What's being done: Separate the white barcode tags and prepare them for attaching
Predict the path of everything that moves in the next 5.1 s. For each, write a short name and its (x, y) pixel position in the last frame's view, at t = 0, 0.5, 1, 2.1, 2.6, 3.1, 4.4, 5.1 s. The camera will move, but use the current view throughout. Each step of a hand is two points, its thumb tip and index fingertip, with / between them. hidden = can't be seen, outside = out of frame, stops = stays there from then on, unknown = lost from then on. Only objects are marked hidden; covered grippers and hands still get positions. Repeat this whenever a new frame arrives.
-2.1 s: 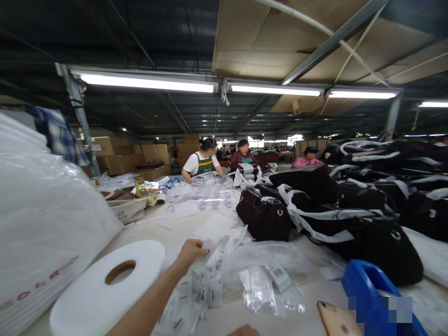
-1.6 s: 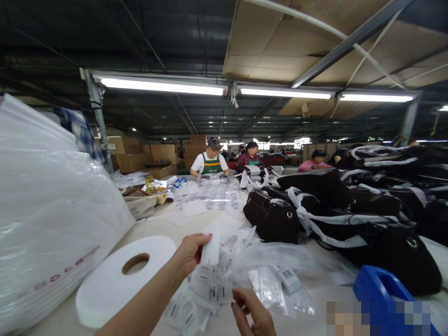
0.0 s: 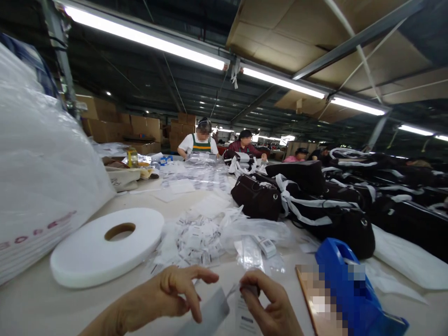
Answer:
white hang tag with string: (209, 315) (216, 311) (222, 308) (236, 308) (230, 309) (221, 309) (210, 314) (231, 291)
left hand: (197, 308)/(201, 323) (241, 325)/(237, 306) (222, 288)/(223, 294) (231, 325)/(234, 285) unknown
right hand: (245, 289)/(243, 291) (252, 293)/(239, 286) (256, 283)/(247, 262) (258, 252)/(253, 254) (256, 243)/(253, 247) (255, 249)/(253, 257) (230, 315)/(225, 310) (263, 244)/(258, 246)

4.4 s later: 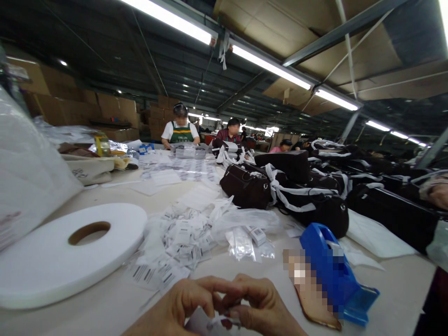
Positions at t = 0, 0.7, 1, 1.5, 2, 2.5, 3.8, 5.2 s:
white hang tag with string: (206, 324) (229, 294) (201, 289) (219, 321) (216, 322) (218, 323) (218, 308) (222, 319)
left hand: outside (206, 292)/(204, 297) (201, 273)/(199, 277) outside/(226, 271) (228, 326)/(236, 297) (234, 308)/(235, 307) (233, 293)/(231, 317) (227, 293)/(234, 326)
right hand: (228, 320)/(223, 314) (264, 241)/(258, 243) (262, 245)/(258, 243) (242, 226)/(240, 232) (237, 222)/(236, 229) (245, 211)/(246, 215) (233, 291)/(236, 304) (233, 302)/(232, 309)

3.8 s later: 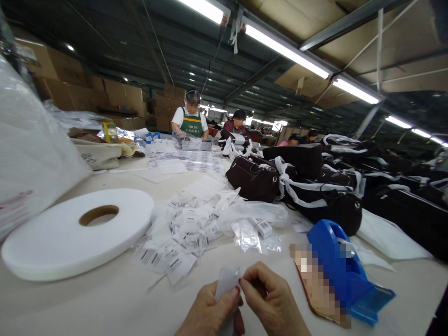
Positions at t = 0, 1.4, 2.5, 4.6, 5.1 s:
white hang tag with string: (226, 297) (230, 307) (234, 311) hidden hidden
left hand: (242, 284)/(239, 306) (236, 283)/(241, 315) (249, 307)/(250, 324) unknown
right hand: (242, 281)/(245, 294) (242, 292)/(240, 299) (237, 290)/(244, 299) (277, 241)/(277, 239) (262, 226)/(269, 225)

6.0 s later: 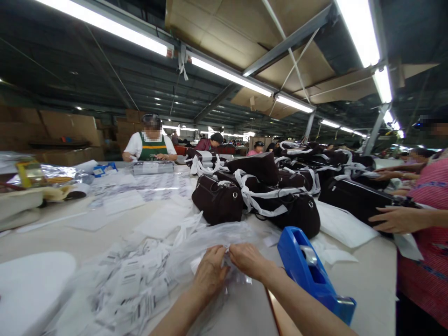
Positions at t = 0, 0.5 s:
left hand: (224, 267)/(228, 254) (230, 259)/(228, 256)

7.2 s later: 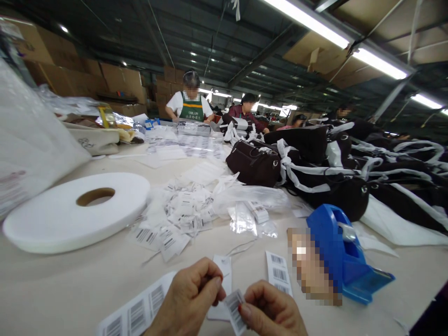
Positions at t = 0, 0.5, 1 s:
single barcode sticker: hidden (235, 318) (233, 299)
left hand: (222, 277)/(221, 289) (226, 298)/(219, 291) (225, 288)/(215, 284)

